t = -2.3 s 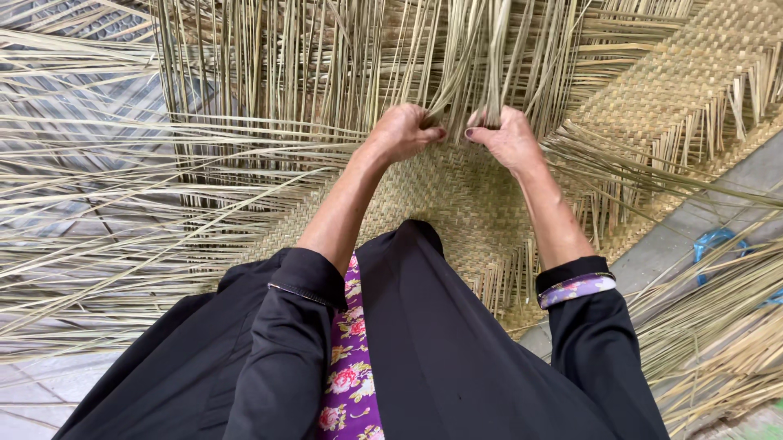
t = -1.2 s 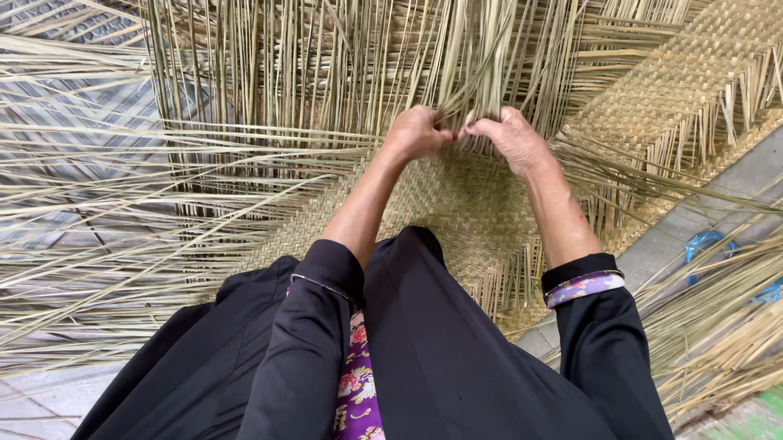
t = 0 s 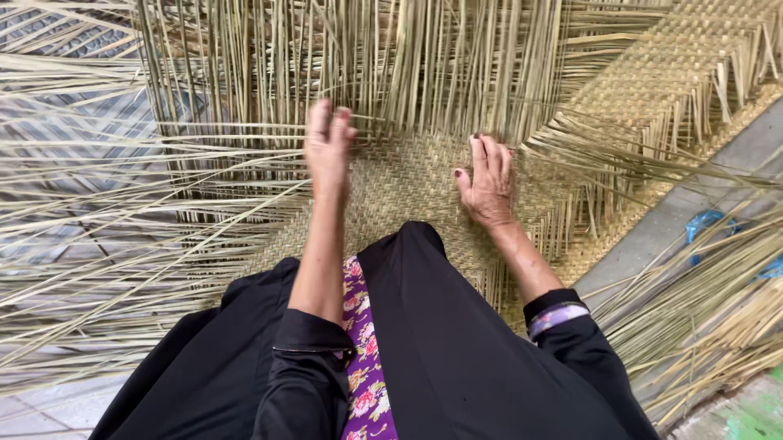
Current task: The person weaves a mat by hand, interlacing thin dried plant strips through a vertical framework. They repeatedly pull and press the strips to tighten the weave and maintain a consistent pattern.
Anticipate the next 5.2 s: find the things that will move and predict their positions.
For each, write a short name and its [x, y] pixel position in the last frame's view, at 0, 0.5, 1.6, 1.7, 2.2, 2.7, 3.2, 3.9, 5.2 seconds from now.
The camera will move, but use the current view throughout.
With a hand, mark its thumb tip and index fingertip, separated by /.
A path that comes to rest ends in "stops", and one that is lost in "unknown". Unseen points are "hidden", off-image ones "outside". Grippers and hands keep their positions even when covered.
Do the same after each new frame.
bunch of dried plant strips: [401, 79] [401, 79] [401, 79] [401, 79] [401, 79] [401, 79] [402, 72] [391, 73] [396, 52]
bunch of dried plant strips: [483, 76] [483, 76] [483, 76] [483, 76] [483, 76] [483, 76] [549, 83] [541, 79] [520, 72]
left hand: [339, 113]/[325, 101] [34, 207]/[24, 205] [382, 137]/[378, 131] [379, 130]/[376, 127] [389, 129]/[378, 127] [381, 129]/[381, 128] [374, 126]/[382, 124] [373, 122]/[380, 125] [403, 94]/[404, 103]
right hand: [458, 172]/[472, 139] [526, 175]/[527, 171] [461, 180]/[473, 186] [466, 174]/[480, 179] [502, 167]/[508, 177] [528, 126]/[524, 143] [531, 132]/[531, 135] [510, 132]/[508, 135] [498, 125]/[504, 136]

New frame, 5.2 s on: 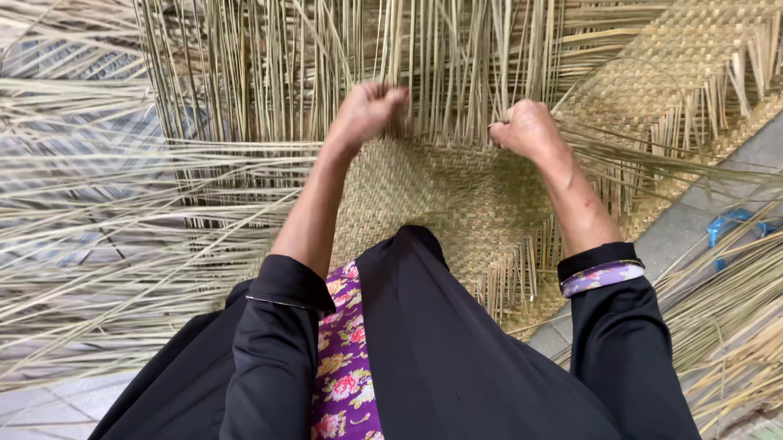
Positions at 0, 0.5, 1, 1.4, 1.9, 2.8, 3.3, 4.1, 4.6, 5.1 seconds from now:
bunch of dried plant strips: [391, 61] [409, 82] [412, 82] [408, 74] [404, 76] [410, 76] [419, 78] [440, 82] [441, 48] [456, 67]
bunch of dried plant strips: [504, 73] [516, 73] [494, 79] [494, 72] [496, 72] [482, 73] [465, 73] [479, 71] [488, 45] [482, 39]
left hand: [397, 101]/[399, 110] [407, 133]/[407, 138] [409, 127]/[401, 135] [426, 117]/[419, 124] [412, 124]/[409, 118] [413, 129]/[412, 125] [422, 125]/[421, 129] [442, 133]/[435, 135] [449, 79]/[452, 84] [456, 108]/[456, 109]
right hand: [495, 127]/[502, 138] [488, 130]/[499, 135] [492, 137]/[488, 137] [474, 132]/[481, 135] [486, 143]/[484, 136] [469, 135]/[477, 137] [462, 130]/[461, 138] [466, 135]/[469, 133] [478, 76]/[477, 76] [478, 51]/[476, 56]

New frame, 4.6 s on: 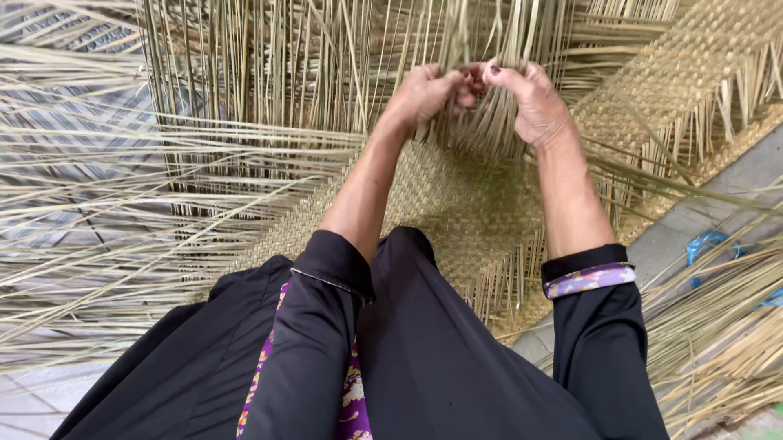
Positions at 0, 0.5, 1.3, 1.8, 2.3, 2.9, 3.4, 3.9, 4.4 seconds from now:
bunch of dried plant strips: [450, 49] [464, 70] [410, 72] [410, 72] [410, 72] [410, 72] [410, 72] [410, 72] [404, 76]
bunch of dried plant strips: [511, 49] [507, 42] [495, 82] stops
left hand: [456, 81]/[458, 87] [462, 110]/[461, 111] [378, 122]/[361, 104] [195, 130]/[190, 123] outside [370, 129]/[375, 124] [375, 142]/[373, 132] [382, 125]/[372, 126] [387, 122]/[382, 129]
right hand: [488, 80]/[487, 80] [491, 55]/[489, 60] [442, 181]/[464, 144] [444, 183]/[465, 145] [442, 179]/[459, 142] [435, 174]/[414, 132] [453, 182]/[459, 157] [488, 167]/[495, 162] [481, 155]/[480, 157]

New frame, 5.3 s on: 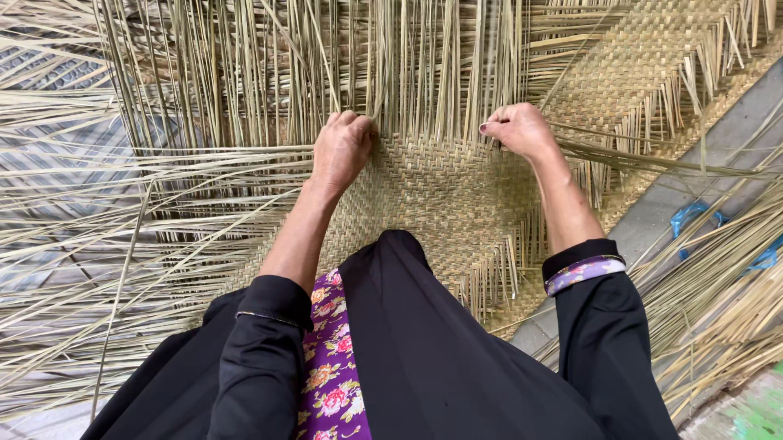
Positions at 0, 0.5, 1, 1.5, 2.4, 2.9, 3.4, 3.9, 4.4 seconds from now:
bunch of dried plant strips: [382, 83] [371, 81] [390, 81] [382, 76] [392, 78] [399, 79] [416, 76] stops
bunch of dried plant strips: [502, 76] [499, 77] [495, 77] [477, 71] [455, 72] [479, 71] [454, 67] stops
left hand: [366, 135]/[370, 135] [361, 131]/[368, 132] [381, 140]/[383, 135] [381, 123]/[373, 134] [395, 129]/[393, 134] [405, 128]/[398, 134] [418, 130]/[416, 128] [410, 139]/[408, 141] [419, 126]/[416, 131]
right hand: [490, 127]/[490, 127] [492, 131]/[486, 135] [487, 130]/[486, 129] [464, 129]/[467, 133] [455, 124]/[460, 134] [464, 143]/[460, 135] [445, 118]/[452, 134] [440, 129]/[445, 125] [440, 121]/[448, 122]

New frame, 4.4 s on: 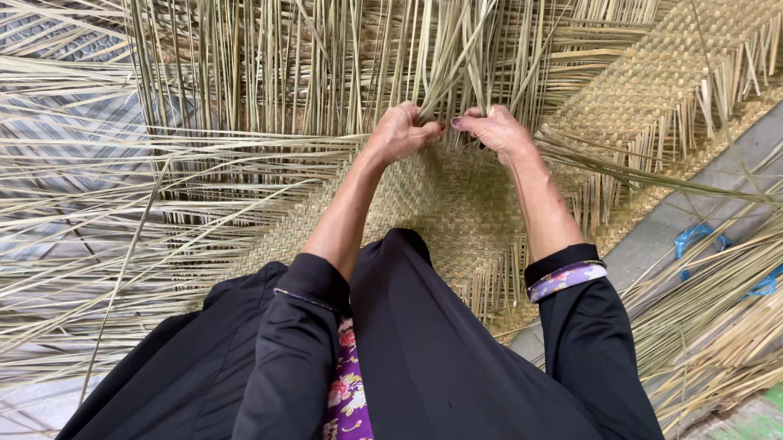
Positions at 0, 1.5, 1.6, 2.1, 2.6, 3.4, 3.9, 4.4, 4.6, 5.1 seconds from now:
bunch of dried plant strips: [440, 81] [442, 59] [415, 65] [406, 76] [406, 76] [406, 76] [406, 76] [389, 79] [386, 76] [404, 76]
bunch of dried plant strips: [478, 76] [497, 80] stops
left hand: [436, 127]/[432, 132] [437, 99]/[434, 101] [398, 107]/[393, 100] [169, 124]/[164, 120] unknown
right hand: [457, 124]/[466, 125] [511, 19]/[556, 2] [538, 67]/[544, 55] [462, 190]/[472, 160] [527, 157]/[526, 165] [536, 159]/[533, 162] [525, 159]/[538, 161] [521, 179]/[522, 180] [470, 179]/[473, 178] [505, 141]/[511, 154]

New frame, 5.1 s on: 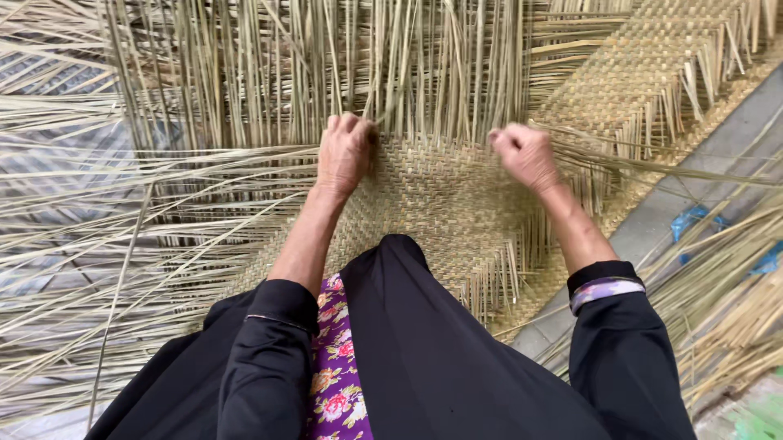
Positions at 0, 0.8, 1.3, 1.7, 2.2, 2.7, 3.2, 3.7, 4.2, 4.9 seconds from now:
bunch of dried plant strips: [385, 83] [378, 81] [393, 82] [380, 78] [375, 75] [389, 62] [407, 48] [450, 107] [459, 110] [450, 89]
bunch of dried plant strips: [487, 79] [510, 79] [508, 85] [506, 75] [504, 76] [505, 75] [505, 77] [512, 80] [509, 77] [505, 76]
left hand: [368, 137]/[372, 133] [372, 131]/[369, 137] [376, 136]/[378, 130] [379, 130]/[381, 132] [385, 128]/[381, 133] [390, 104]/[391, 102] [415, 96]/[418, 95] [481, 161]/[481, 158] [474, 154]/[481, 151] [455, 140]/[465, 132]
right hand: [492, 138]/[499, 150] [508, 130]/[508, 130] [501, 139]/[497, 144] [488, 134]/[492, 131] [488, 126]/[492, 138] [489, 131]/[493, 134] [497, 150]/[497, 140] [500, 146]/[502, 133] [499, 137]/[498, 126] [493, 139]/[496, 129]

